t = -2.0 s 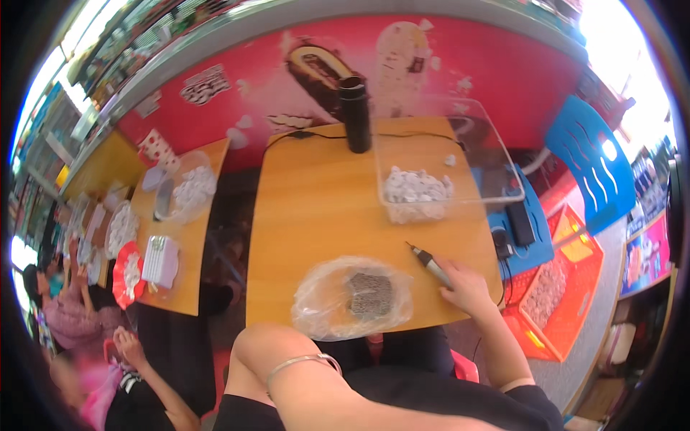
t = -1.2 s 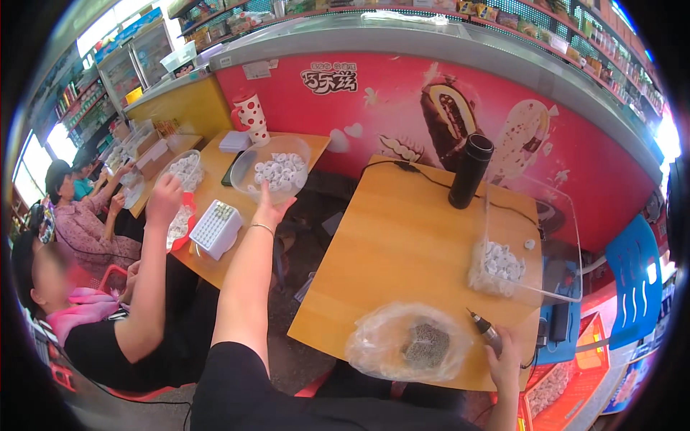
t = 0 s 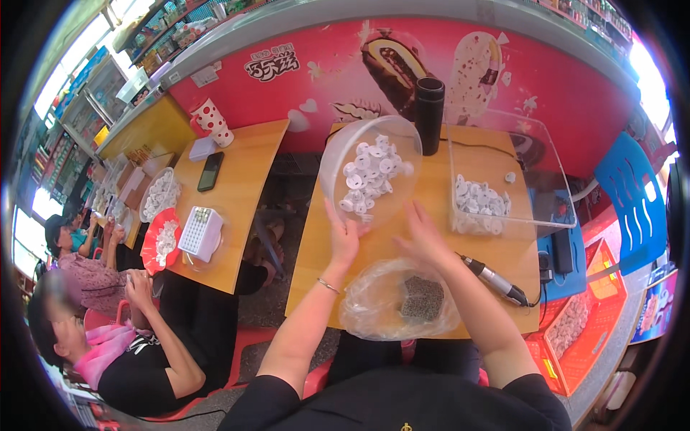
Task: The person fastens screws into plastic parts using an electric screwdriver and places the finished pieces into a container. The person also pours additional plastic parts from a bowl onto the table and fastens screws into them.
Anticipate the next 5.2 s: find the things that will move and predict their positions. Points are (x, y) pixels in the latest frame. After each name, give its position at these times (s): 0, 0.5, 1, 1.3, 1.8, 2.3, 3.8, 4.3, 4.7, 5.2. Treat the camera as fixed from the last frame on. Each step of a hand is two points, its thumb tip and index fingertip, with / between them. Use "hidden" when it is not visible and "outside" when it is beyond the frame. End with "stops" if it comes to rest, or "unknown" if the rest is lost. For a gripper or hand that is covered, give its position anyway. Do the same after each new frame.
electric screwdriver: (494, 280) (494, 280) (494, 280) (494, 280) (494, 280) (488, 257) (520, 253) (477, 292) (469, 305) (448, 315)
round clear plastic bowl: (371, 172) (384, 170) (395, 180) (355, 149) (238, 167) stops
batch of white plastic parts: (370, 175) (383, 197) (398, 220) stops
left hand: (352, 216)/(327, 198) (363, 217)/(337, 196) (367, 213)/(338, 191) (348, 199)/(317, 181) (246, 183)/(265, 187) (400, 169)/(400, 155) (430, 281)/(427, 276) (423, 300)/(423, 296) (409, 280)/(412, 276) (407, 279)/(413, 274)
right hand: (397, 238)/(409, 200) (390, 227)/(418, 184) (406, 223)/(431, 184) (415, 228)/(433, 192) (499, 287)/(508, 255) (490, 288)/(494, 263) (515, 302)/(504, 274) (479, 336)/(465, 293) (457, 353)/(462, 306) (442, 357)/(442, 318)

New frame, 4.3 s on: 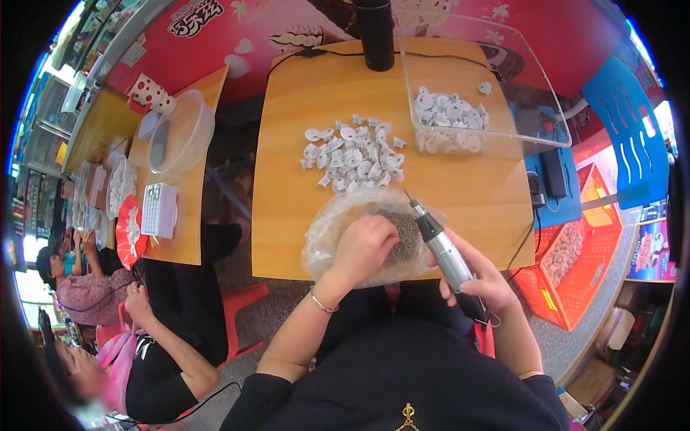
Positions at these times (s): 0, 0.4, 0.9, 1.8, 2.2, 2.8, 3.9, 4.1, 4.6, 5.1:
electric screwdriver: (444, 253) (440, 261) (414, 272) (429, 264) (439, 262) (424, 268) (422, 268) (423, 267) (453, 236) (463, 229)
left hand: (397, 239)/(397, 233) (375, 217)/(379, 212) (372, 217)/(378, 210) (371, 223)/(374, 218) (375, 222)/(377, 206) (371, 221)/(374, 197) (376, 228)/(385, 201) (377, 227)/(381, 197) (407, 255)/(392, 239) (470, 318)/(446, 308)
right hand: (465, 285)/(444, 228) (443, 302)/(443, 243) (426, 308)/(421, 260) (427, 303)/(422, 258) (432, 301)/(422, 255) (431, 310)/(420, 261) (430, 309)/(423, 261) (430, 308)/(426, 258) (438, 281)/(440, 220) (443, 258)/(447, 204)

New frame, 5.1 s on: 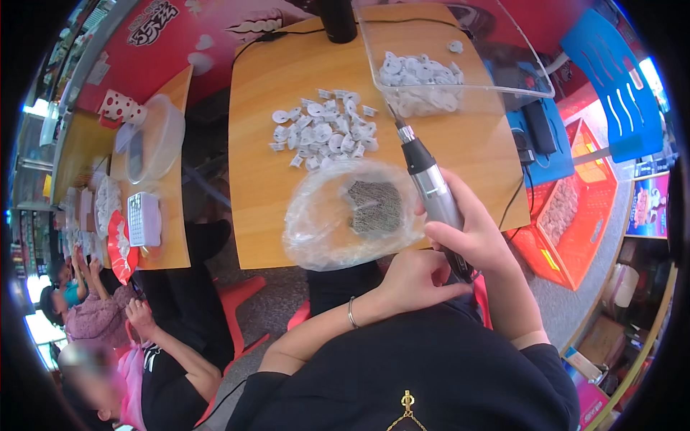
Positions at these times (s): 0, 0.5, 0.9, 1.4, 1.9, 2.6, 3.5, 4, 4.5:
electric screwdriver: (430, 185) (454, 219) (441, 237) (435, 245) (423, 253) (417, 252) (415, 251) stops
small white plastic part: hidden hidden (298, 154) (322, 187) (352, 191) (358, 190) (364, 190) (365, 190) hidden
left hand: (468, 289)/(442, 280) (314, 149)/(303, 151) (305, 151)/(300, 149) (305, 185)/(322, 167) (337, 185)/(353, 173) (342, 185)/(351, 184) (352, 187)/(356, 188) (355, 187)/(355, 189) unknown
right hand: (430, 227)/(428, 168) (452, 254)/(448, 201) (443, 271)/(435, 214) (437, 285)/(429, 227) (429, 296)/(417, 237) (424, 293)/(414, 235) (421, 291)/(413, 234) stops

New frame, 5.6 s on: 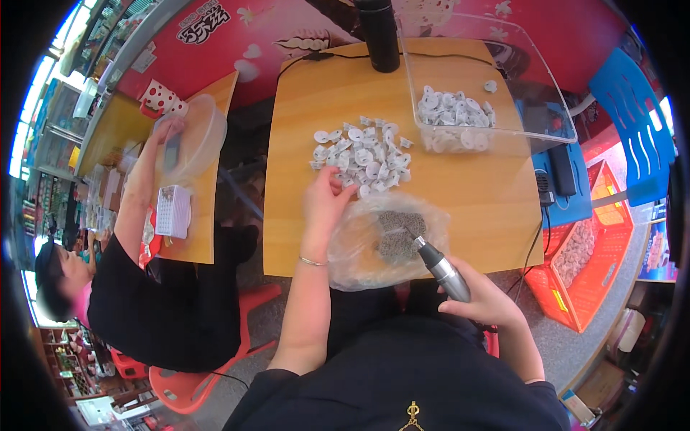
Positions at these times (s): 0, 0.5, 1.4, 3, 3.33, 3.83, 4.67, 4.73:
small white plastic part: (337, 179) (316, 177) (372, 235) hidden hidden (358, 228) stops
left hand: (356, 186)/(342, 170) (328, 184)/(321, 169) (397, 233)/(399, 232) (399, 239)/(403, 229) (400, 237)/(400, 233) (385, 220)/(385, 211) (379, 221)/(383, 215) (380, 223)/(385, 216)

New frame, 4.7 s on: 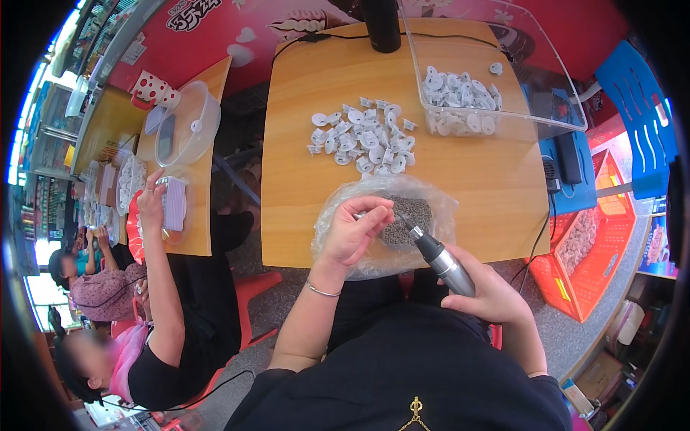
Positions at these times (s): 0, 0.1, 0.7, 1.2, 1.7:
left hand: (383, 208)/(387, 201) (384, 209)/(390, 202) (388, 215)/(395, 204) (390, 218)/(394, 183) (389, 220)/(396, 187)

